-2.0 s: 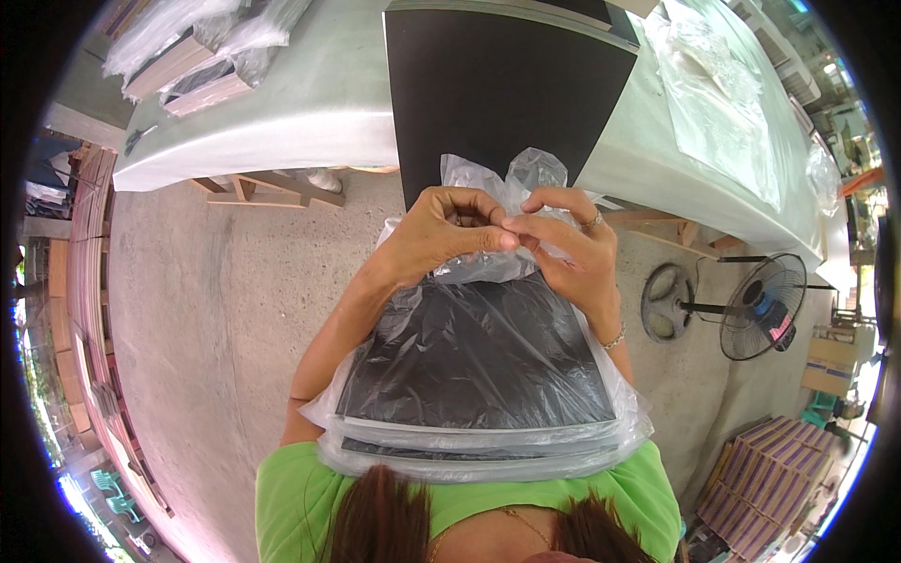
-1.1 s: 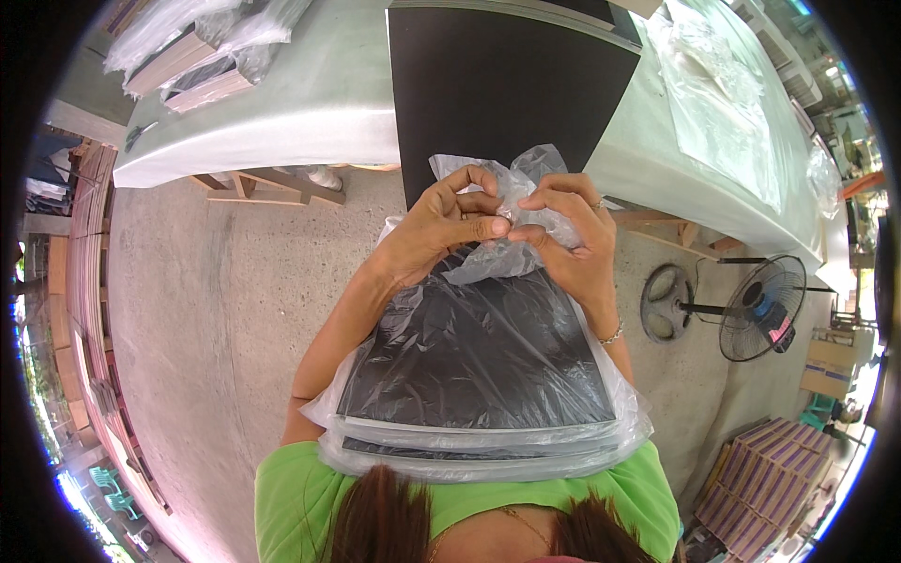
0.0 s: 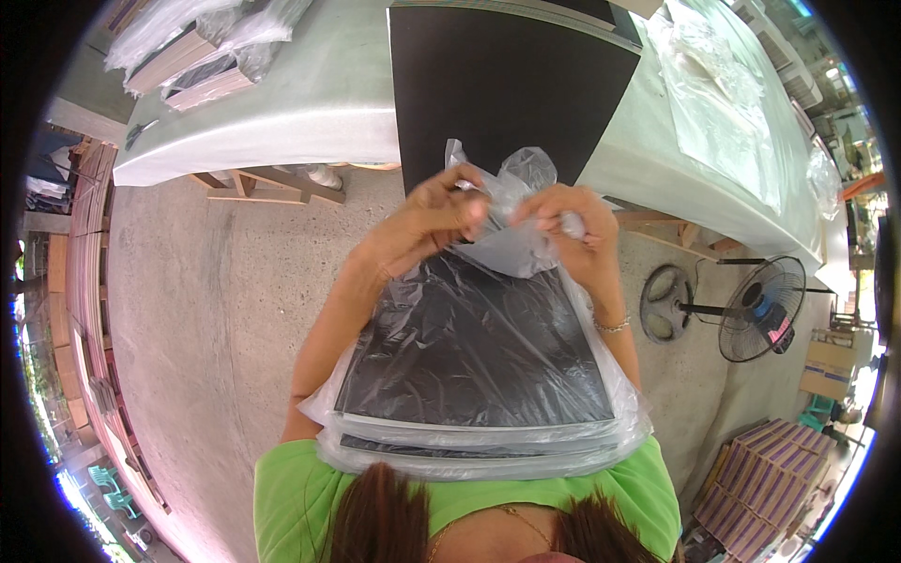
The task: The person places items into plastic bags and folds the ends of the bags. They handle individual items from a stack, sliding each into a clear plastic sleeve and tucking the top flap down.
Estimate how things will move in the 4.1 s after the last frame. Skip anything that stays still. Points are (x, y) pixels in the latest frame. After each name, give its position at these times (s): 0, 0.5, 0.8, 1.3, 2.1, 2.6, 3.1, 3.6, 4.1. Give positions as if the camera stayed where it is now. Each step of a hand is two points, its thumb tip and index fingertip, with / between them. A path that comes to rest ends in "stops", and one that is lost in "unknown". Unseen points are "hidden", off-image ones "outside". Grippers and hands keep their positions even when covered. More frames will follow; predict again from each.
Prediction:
black and white board: (503, 103) (503, 103) (503, 103) (503, 103) (501, 119) (513, 135) (494, 247) (482, 328) (482, 328)
clear plastic bag: (504, 225) (511, 251) (546, 248) (556, 248) (530, 67) (542, 69) (490, 242) (481, 322) (481, 322)
bunch of clear plastic bags: (566, 222) (583, 288) (619, 299) (653, 274) (608, 189) (619, 185) (612, 290) (598, 230) (588, 192)
left hand: (479, 202)/(477, 181) (483, 173)/(496, 181) (418, 232)/(459, 231) (409, 219)/(446, 208) (374, 80)/(395, 17) (341, 102)/(368, 42) (359, 208)/(376, 198) (408, 178)/(412, 168) (522, 196)/(517, 189)
right hand: (533, 222)/(541, 210) (563, 278)/(549, 265) (641, 211)/(609, 215) (682, 208)/(636, 174) (654, 131)/(659, 104) (668, 127)/(669, 89) (608, 253)/(600, 233) (644, 177)/(600, 165) (679, 166)/(604, 104)

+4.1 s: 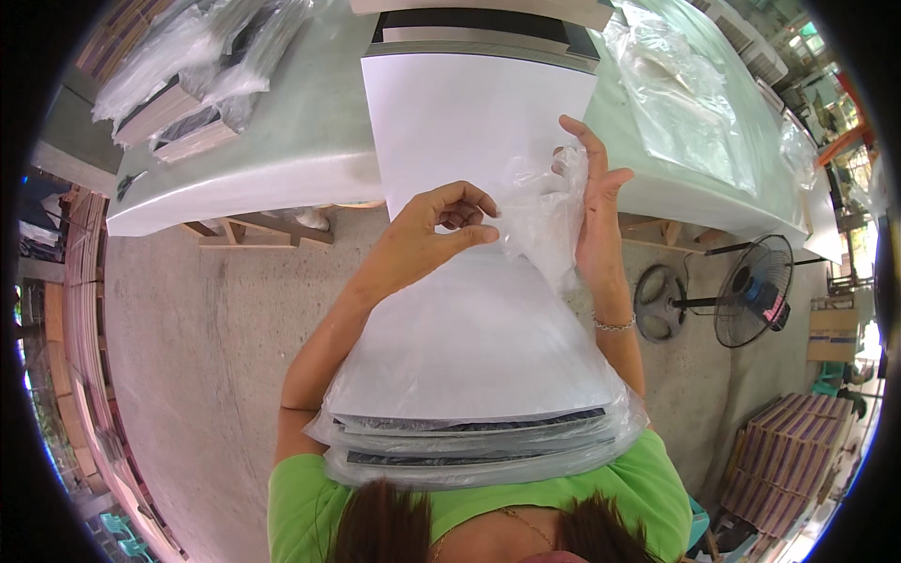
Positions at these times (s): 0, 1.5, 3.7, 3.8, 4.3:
clear plastic bag: (524, 218) (494, 257) (508, 270) (513, 254) (528, 262)
bunch of clear plastic bags: (556, 211) (582, 255) (607, 286) (601, 291) (621, 267)
left hand: (496, 223)/(491, 217) (467, 213)/(470, 231) (427, 207)/(457, 220) (406, 245)/(443, 231) (422, 249)/(437, 265)
right hand: (636, 174)/(563, 126) (595, 205)/(608, 204) (604, 253)/(576, 213) (617, 207)/(583, 176) (662, 199)/(621, 178)

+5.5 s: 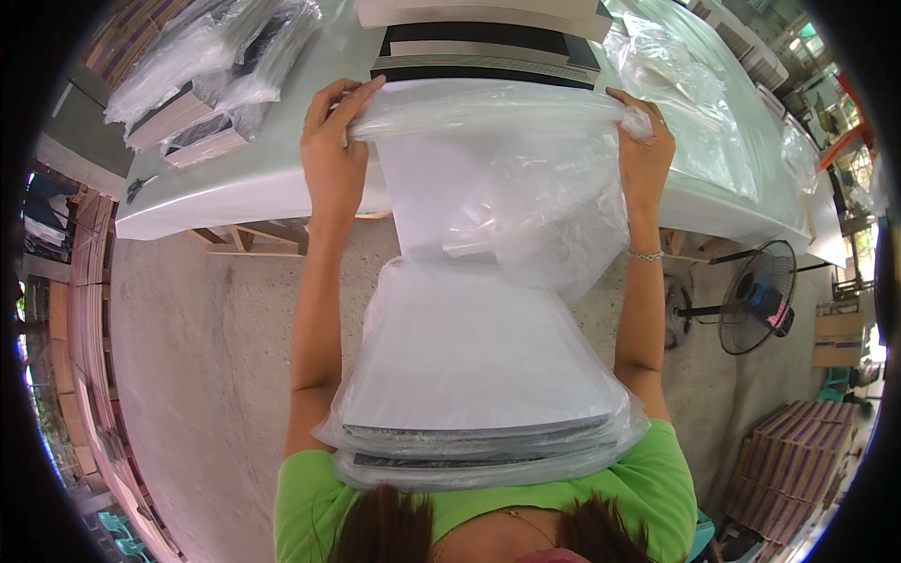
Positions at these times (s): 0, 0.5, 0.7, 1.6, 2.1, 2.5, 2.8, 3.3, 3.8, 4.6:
black and white board: (479, 176) (474, 199) (477, 263) (472, 352) stops
clear plastic bag: (493, 113) (474, 192) (477, 266) (473, 356) stops
clear plastic bag: hidden hidden hidden (576, 236) (515, 225) (508, 234) (512, 237) (508, 235) (500, 242) (451, 235)
bunch of clear plastic bags: (556, 218) (559, 260) (552, 290) (592, 217) (538, 225) (534, 234) (529, 228) (538, 222) (535, 222) (610, 271)
left hand: (350, 139)/(377, 79) (337, 190)/(363, 164) (362, 255)/(373, 246) (559, 202)/(558, 193) (481, 156)/(502, 178) (500, 203)/(497, 201) (514, 212)/(515, 190) (489, 203)/(489, 188) (473, 240)/(476, 207) (390, 189)/(402, 203)
right hand: (619, 124)/(617, 94) (603, 187)/(590, 183) (564, 253)/(559, 252) (680, 165)/(595, 117) (603, 179)/(545, 144) (572, 193)/(536, 156) (554, 189)/(523, 180) (560, 192)/(539, 179) (559, 192)/(541, 185) (668, 269)/(658, 260)

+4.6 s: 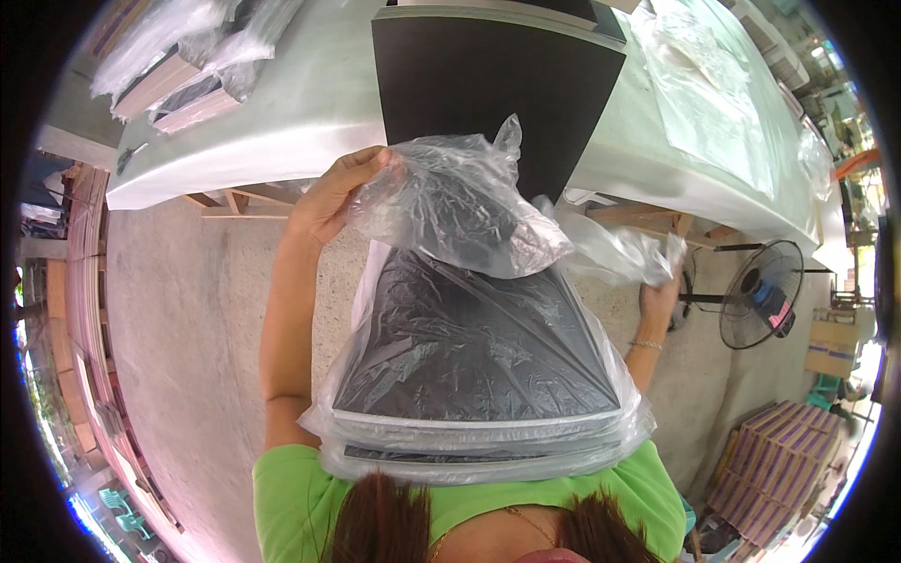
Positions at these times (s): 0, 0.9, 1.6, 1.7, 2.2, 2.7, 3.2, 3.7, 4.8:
black and white board: (493, 103) (493, 103) (493, 103) (493, 103) (493, 103) (493, 103) (493, 103) (493, 103) (485, 159)
clear plastic bag: (458, 204) (491, 206) (482, 203) (482, 201) (487, 205) (520, 231) (503, 220) (509, 209) (494, 92)
bunch of clear plastic bags: (619, 251) (552, 255) (522, 255) (522, 256) (523, 257) (559, 266) (622, 291) (605, 289) (601, 191)
left hand: (391, 151)/(404, 166) (490, 235)/(485, 241) (475, 213)/(479, 241) (478, 214)/(484, 243) (464, 205)/(479, 231) (499, 209)/(498, 204) (352, 186)/(392, 170) (377, 209)/(415, 193) (324, 119)/(361, 42)
right hand: (679, 256)/(669, 246) (516, 246)/(517, 217) (507, 236)/(505, 222) (504, 237)/(499, 217) (523, 230)/(515, 215) (537, 214)/(539, 215) (648, 206)/(606, 202) (655, 213)/(627, 200) (651, 121)/(647, 72)

